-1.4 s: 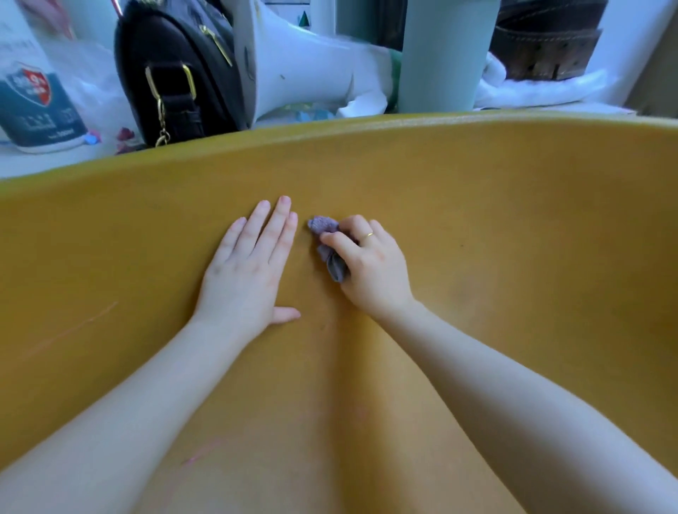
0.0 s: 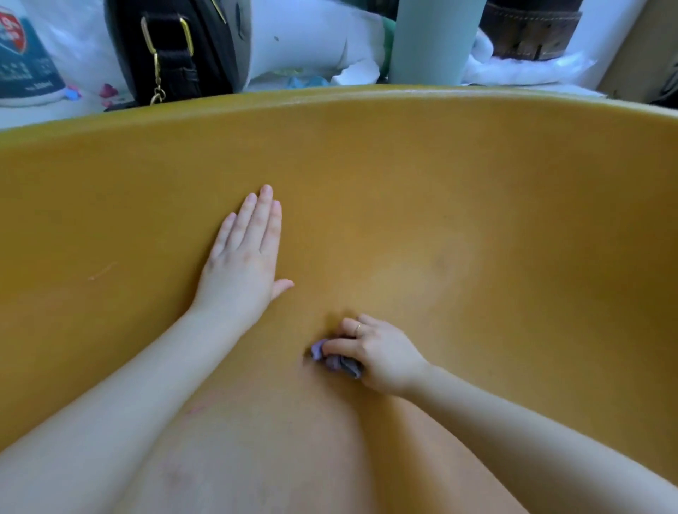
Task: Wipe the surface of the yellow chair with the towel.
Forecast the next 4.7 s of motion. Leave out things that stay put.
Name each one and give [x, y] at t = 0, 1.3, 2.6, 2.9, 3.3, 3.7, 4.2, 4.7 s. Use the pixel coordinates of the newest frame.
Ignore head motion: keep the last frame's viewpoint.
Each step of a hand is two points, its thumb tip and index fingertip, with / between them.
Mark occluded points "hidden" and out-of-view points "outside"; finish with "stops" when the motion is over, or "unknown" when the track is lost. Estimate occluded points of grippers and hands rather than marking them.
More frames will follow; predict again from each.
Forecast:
small purple-gray towel: [336, 358] [386, 374] [363, 332] [339, 453] [336, 329] [327, 432] [317, 442] [283, 332]
left hand: [279, 292]/[267, 203] [354, 418]/[319, 303] [318, 450]/[276, 331] [319, 450]/[281, 334] [317, 449]/[282, 332] [319, 447]/[279, 342] [316, 451]/[283, 344] [205, 498]/[169, 355]
right hand: [341, 353]/[325, 353] [399, 373]/[377, 366] [377, 333]/[361, 315] [350, 459]/[325, 442] [348, 332]/[332, 321] [339, 441]/[325, 435] [323, 449]/[307, 435] [298, 341]/[288, 330]

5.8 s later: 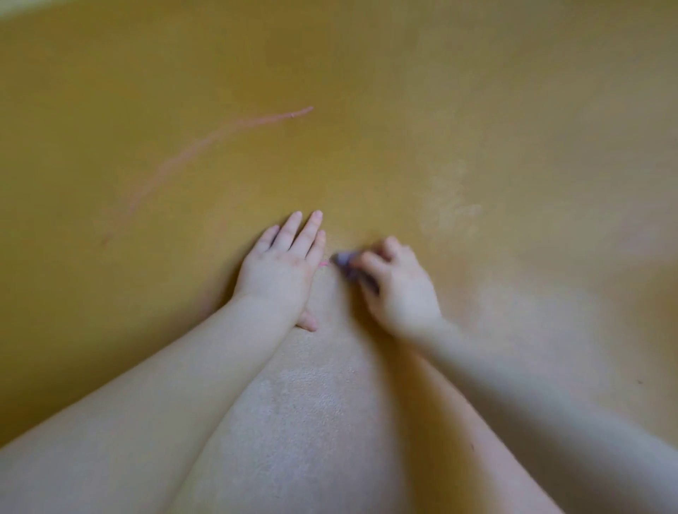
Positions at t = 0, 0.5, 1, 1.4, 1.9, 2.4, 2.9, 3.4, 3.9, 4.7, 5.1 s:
small purple-gray towel: [350, 266] [325, 332] [301, 280] [320, 239] [308, 295] [355, 277] [300, 244] [254, 269] [165, 373] [148, 251] [3, 445]
left hand: [320, 320]/[325, 219] [315, 316]/[303, 218] [231, 380]/[158, 260] [224, 376]/[159, 262] [222, 368]/[156, 259] [228, 367]/[157, 258] [220, 372]/[161, 262] [191, 397]/[134, 274] [125, 387]/[98, 277] outside outside
right hand: [361, 268]/[353, 265] [336, 344]/[325, 340] [310, 289]/[301, 276] [335, 249]/[323, 239] [328, 299]/[315, 295] [379, 288]/[358, 279] [309, 263]/[299, 246] [272, 273]/[255, 269] [170, 396]/[158, 361] [154, 262]/[149, 236] outside

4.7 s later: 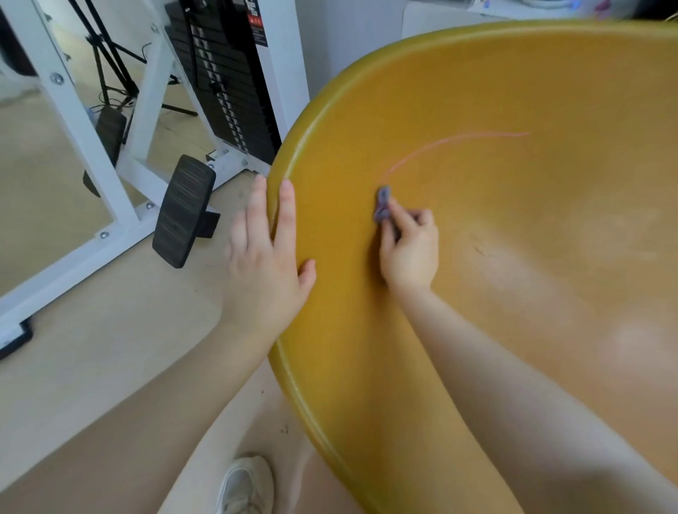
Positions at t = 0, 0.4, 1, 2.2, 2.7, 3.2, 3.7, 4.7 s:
small purple-gray towel: [383, 207] [315, 280] [333, 206] [419, 115] [425, 85] [404, 169] [396, 188] [392, 153]
left hand: [308, 262]/[280, 185] [279, 235]/[276, 182] [282, 235]/[272, 184] [344, 106]/[352, 41] [343, 106]/[349, 43] [359, 128]/[357, 55] [347, 121]/[355, 55] [359, 112]/[361, 46]
right hand: [387, 215]/[385, 197] [310, 288]/[305, 259] [328, 218]/[334, 193] [409, 122]/[417, 106] [426, 97]/[420, 71] [403, 176]/[397, 154] [394, 194]/[391, 185] [387, 151]/[391, 146]

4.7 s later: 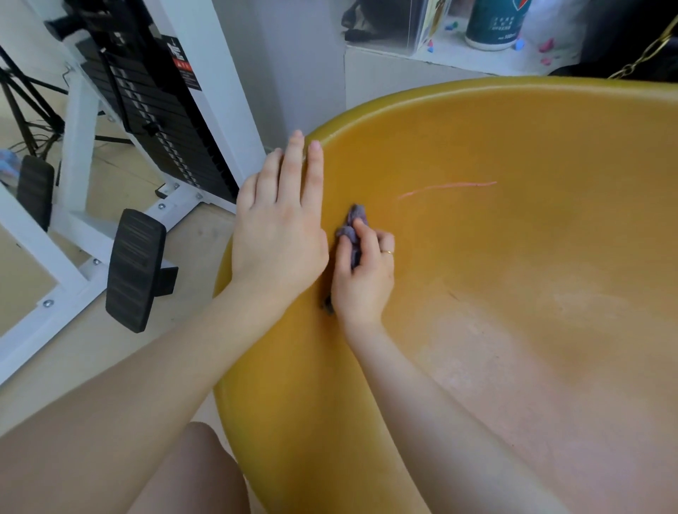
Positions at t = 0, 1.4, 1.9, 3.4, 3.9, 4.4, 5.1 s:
small purple-gray towel: [352, 231] [369, 151] [422, 203] [415, 99] [490, 117] [503, 121] [520, 140]
left hand: [309, 210]/[301, 137] [325, 202]/[332, 150] [319, 166]/[333, 125] [362, 177]/[371, 105] [374, 212]/[360, 106] [371, 227]/[386, 119] [375, 273]/[389, 178]
right hand: [346, 234]/[350, 220] [365, 151]/[368, 151] [424, 192]/[432, 192] [402, 114]/[408, 97] [481, 135]/[490, 111] [519, 127]/[505, 112] [538, 153]/[530, 136]

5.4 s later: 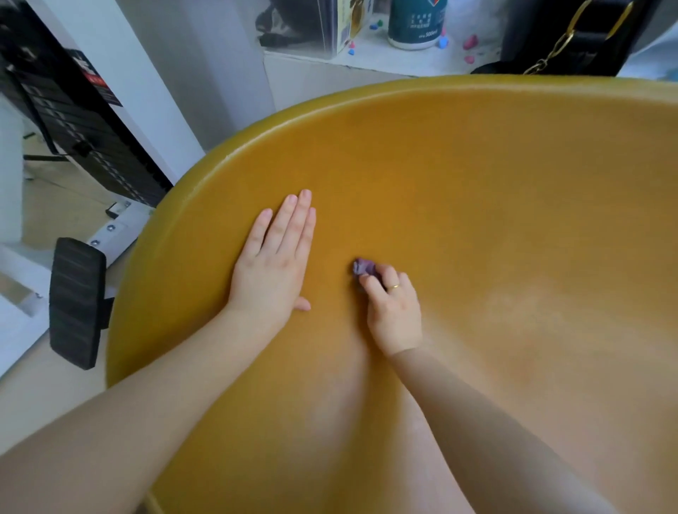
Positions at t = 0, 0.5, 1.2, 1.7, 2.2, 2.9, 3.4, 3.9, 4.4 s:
small purple-gray towel: [366, 269] [418, 233] [406, 274] [412, 278] [404, 364] [419, 437] [426, 413] outside outside
left hand: [298, 326]/[292, 212] [293, 359]/[280, 263] [300, 349]/[290, 266] [338, 395]/[334, 304] [348, 396]/[345, 311] [372, 464]/[352, 370] [356, 476]/[355, 363] [374, 490]/[390, 406] outside/[477, 502]
right hand: [377, 288]/[363, 274] [425, 245]/[415, 226] [412, 294]/[407, 283] [421, 291]/[420, 285] [416, 376]/[408, 362] [431, 455]/[420, 442] [423, 433]/[421, 421] outside outside

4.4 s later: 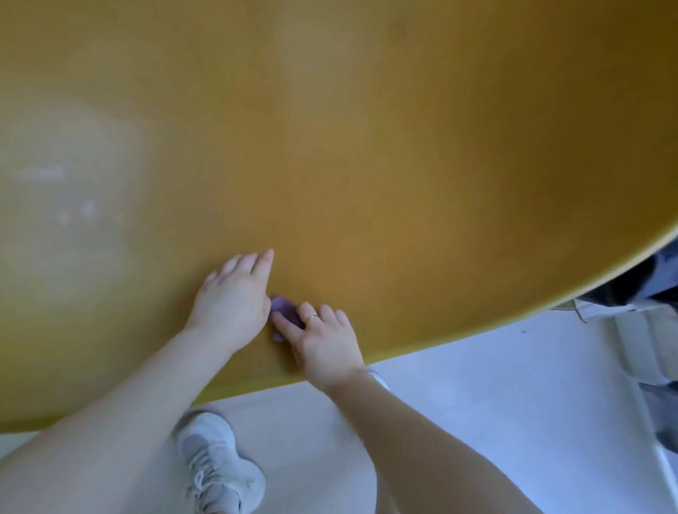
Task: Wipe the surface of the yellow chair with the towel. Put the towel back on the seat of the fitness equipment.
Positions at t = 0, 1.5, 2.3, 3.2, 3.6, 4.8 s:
small purple-gray towel: [284, 315] [335, 193] [303, 230] [471, 336] hidden hidden
left hand: [265, 284]/[268, 236] [301, 203]/[278, 148] [241, 228]/[234, 176] [441, 382]/[362, 243] unknown
right hand: [292, 339]/[281, 319] [346, 225]/[330, 203] [320, 242]/[292, 226] [461, 313]/[399, 301] unknown

